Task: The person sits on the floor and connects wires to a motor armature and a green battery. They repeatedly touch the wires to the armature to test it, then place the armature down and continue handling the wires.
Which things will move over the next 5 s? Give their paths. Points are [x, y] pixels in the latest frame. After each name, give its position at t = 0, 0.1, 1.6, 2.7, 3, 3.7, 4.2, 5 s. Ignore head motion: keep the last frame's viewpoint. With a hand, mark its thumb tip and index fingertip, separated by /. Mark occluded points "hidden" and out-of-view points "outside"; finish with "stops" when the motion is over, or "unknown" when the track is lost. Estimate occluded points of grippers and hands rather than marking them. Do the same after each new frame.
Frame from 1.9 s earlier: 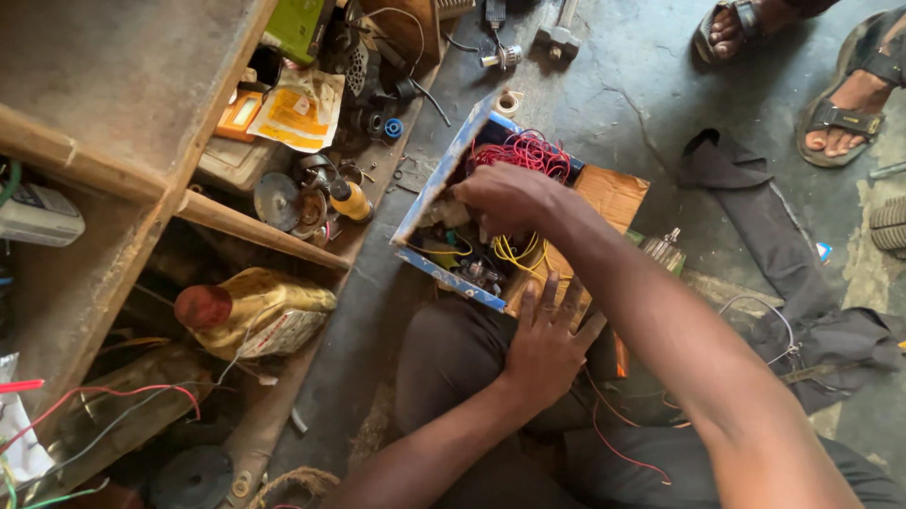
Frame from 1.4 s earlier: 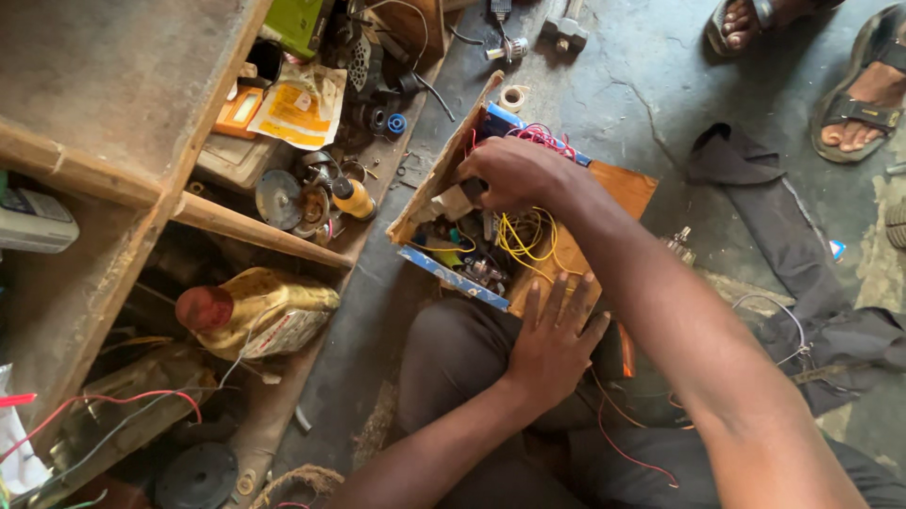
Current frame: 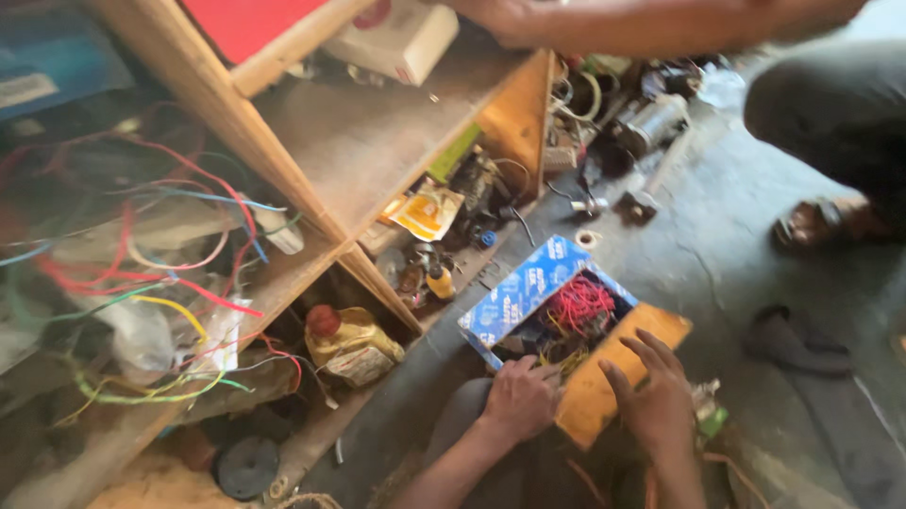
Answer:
blue Auto-Lek cardboard box of wires: [559, 322] [562, 327] [561, 327] [562, 320] [564, 326] [566, 317] [569, 323] [575, 332]
left hand: [561, 395]/[552, 387] [550, 399]/[539, 397] [548, 412]/[554, 399] outside outside outside [420, 7]/[419, 8] [548, 363]/[531, 330]
right hand: [605, 364]/[627, 338] [618, 364]/[649, 340] [576, 388]/[628, 347] [575, 376]/[626, 334] [578, 378]/[628, 335] [581, 369]/[626, 332] [581, 371]/[630, 333] [561, 369]/[614, 338]

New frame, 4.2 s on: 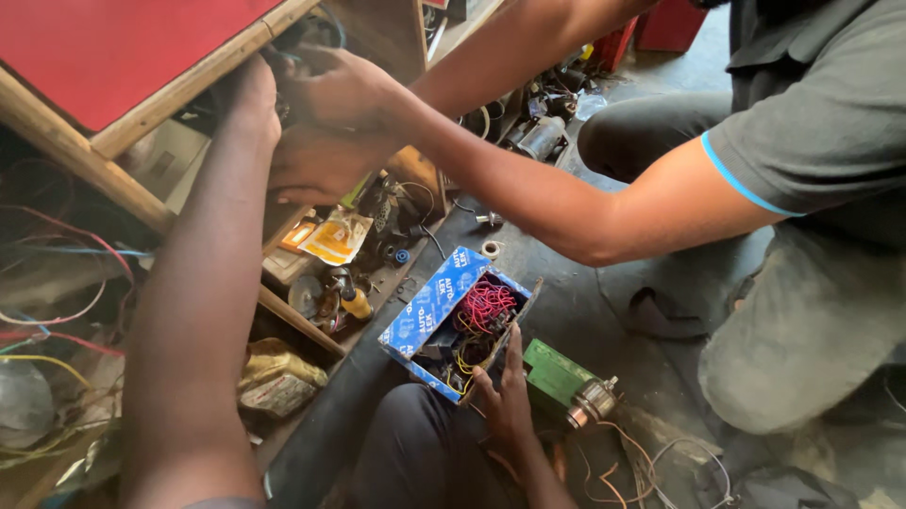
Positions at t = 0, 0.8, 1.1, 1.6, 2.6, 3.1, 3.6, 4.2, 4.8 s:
blue Auto-Lek cardboard box of wires: [460, 325] [473, 332] [484, 321] [478, 322] [470, 314] [467, 276] [505, 284] [503, 348] [498, 387]
small white cardboard box: [170, 158] [170, 158] [170, 158] [170, 158] [170, 158] [170, 158] [218, 162] [239, 145] [314, 47]
left hand: [257, 39]/[259, 40] [450, 367]/[434, 337] [465, 367]/[446, 333] [453, 369]/[415, 301] [451, 363]/[425, 316] [358, 342]/[349, 275] [206, 139]/[247, 154] [229, 121]/[248, 138] [309, 46]/[320, 54]
right hand: [475, 369]/[517, 324] [463, 371]/[509, 331] [465, 364]/[510, 330] [495, 359]/[488, 353] [490, 355]/[473, 347] [512, 345]/[491, 303] [562, 376]/[524, 314] [567, 439]/[533, 376] [566, 460]/[525, 403]

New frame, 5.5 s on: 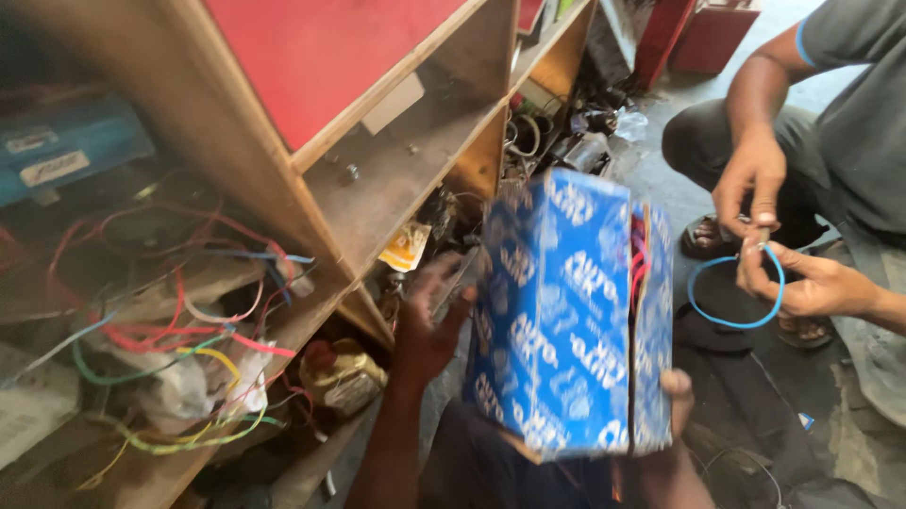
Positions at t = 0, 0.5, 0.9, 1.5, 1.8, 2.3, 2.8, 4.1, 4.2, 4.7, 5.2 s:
blue Auto-Lek cardboard box of wires: [569, 314] [484, 247] [450, 204] [411, 175] [411, 176] [421, 157] [441, 202] stops
left hand: [468, 289]/[458, 253] [472, 355]/[389, 290] [455, 313]/[379, 271] [483, 290]/[388, 271] [426, 264]/[434, 252] [393, 218]/[418, 197] [502, 457]/[458, 405] [557, 483]/[577, 467] [558, 483]/[574, 470] [558, 479]/[570, 468] [583, 485]/[584, 482]
right hand: [665, 376]/[603, 331] [587, 217]/[534, 225] [545, 146]/[527, 164] [469, 114]/[456, 103] [510, 65]/[488, 71] [554, 320]/[561, 293] outside outside/[578, 505] [560, 505]/[581, 489] [564, 496]/[571, 486] [595, 508]/[611, 504]

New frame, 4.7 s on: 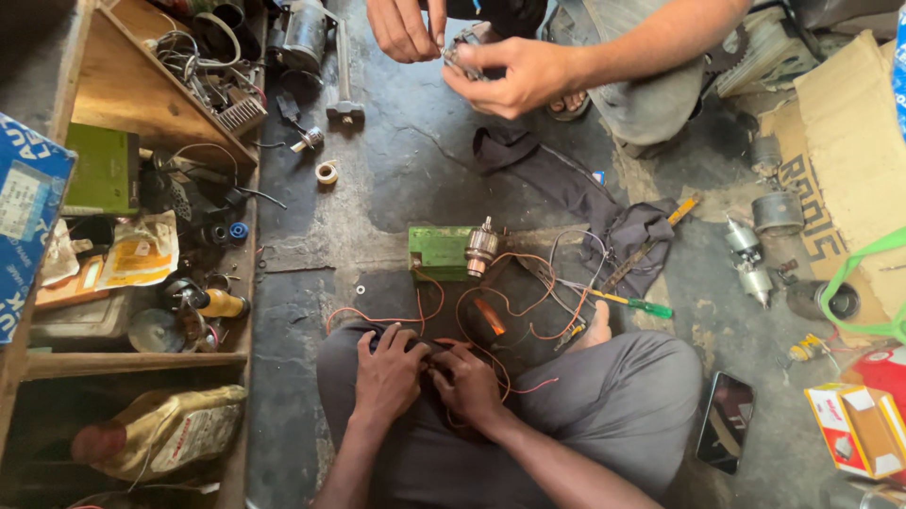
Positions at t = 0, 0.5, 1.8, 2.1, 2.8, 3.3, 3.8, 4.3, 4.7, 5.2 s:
orange wire lead: [379, 320] [379, 320] [379, 320] [379, 320] [345, 312] [361, 303] [339, 290] [342, 290] [344, 294] [312, 307]
long orange wire lead: [498, 365] [472, 331] [481, 359] [464, 356] [573, 336] [577, 323] [507, 335] [500, 344] [520, 357] [525, 369]
left hand: [419, 363]/[424, 347] [434, 355]/[434, 352] [477, 406]/[476, 400] [406, 343]/[405, 342] [416, 297]/[412, 295] [332, 311]/[339, 296] [360, 327]/[365, 326] [366, 325]/[369, 321] [324, 321]/[323, 315] [362, 362]/[359, 359]
right hand: [431, 372]/[433, 360] [445, 370]/[454, 357] [486, 408]/[487, 405] [522, 390]/[522, 392] [707, 349]/[698, 344] [706, 322]/[696, 320] [544, 357]/[551, 340] [539, 360]/[537, 349] [594, 344]/[568, 331] [597, 354]/[597, 345]

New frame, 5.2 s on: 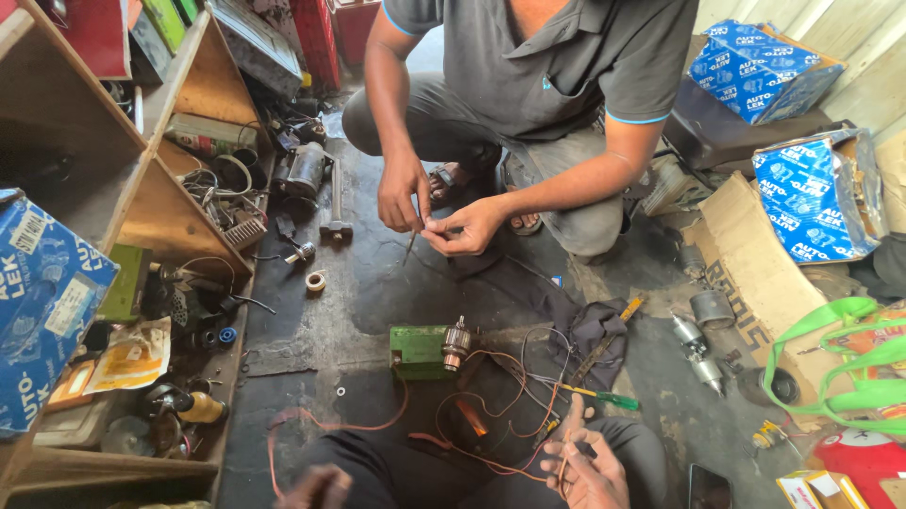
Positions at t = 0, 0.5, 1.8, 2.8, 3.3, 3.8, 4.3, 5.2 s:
motor armature with copper end: [456, 344] [456, 344] [456, 344] [456, 344] [456, 344] [463, 347] [553, 389] [420, 344]
orange wire lead: [297, 414] outside outside outside outside outside outside outside
long orange wire lead: [503, 467] [513, 466] outside outside outside stops
left hand: [344, 470]/[341, 468] outside outside outside outside outside outside outside
right hand: [574, 449]/[574, 440] [558, 463]/[555, 432] [448, 498]/[436, 484] [458, 506]/[439, 501] [452, 450]/[448, 421] [448, 349]/[479, 329] [540, 379]/[554, 372] [407, 355]/[431, 320]

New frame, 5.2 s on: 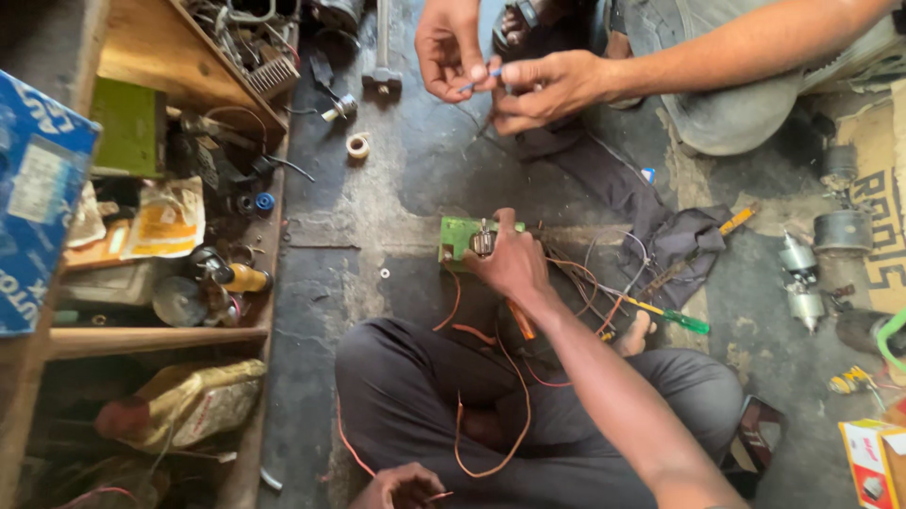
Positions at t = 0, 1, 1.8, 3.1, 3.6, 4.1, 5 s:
motor armature with copper end: [484, 242] [477, 245] [485, 245] hidden [469, 352] [479, 373] [476, 370]
orange wire lead: [348, 445] [339, 451] [322, 356] [332, 440] [350, 455] [365, 423] [359, 426]
left hand: [421, 507]/[436, 488] [409, 443]/[418, 433] [429, 300]/[437, 293] [398, 419]/[408, 413] [426, 420]/[434, 416] [463, 435]/[466, 430] [471, 414]/[472, 417]
right hand: [467, 253]/[500, 214] [482, 284]/[477, 212] [482, 282]/[489, 209] unknown

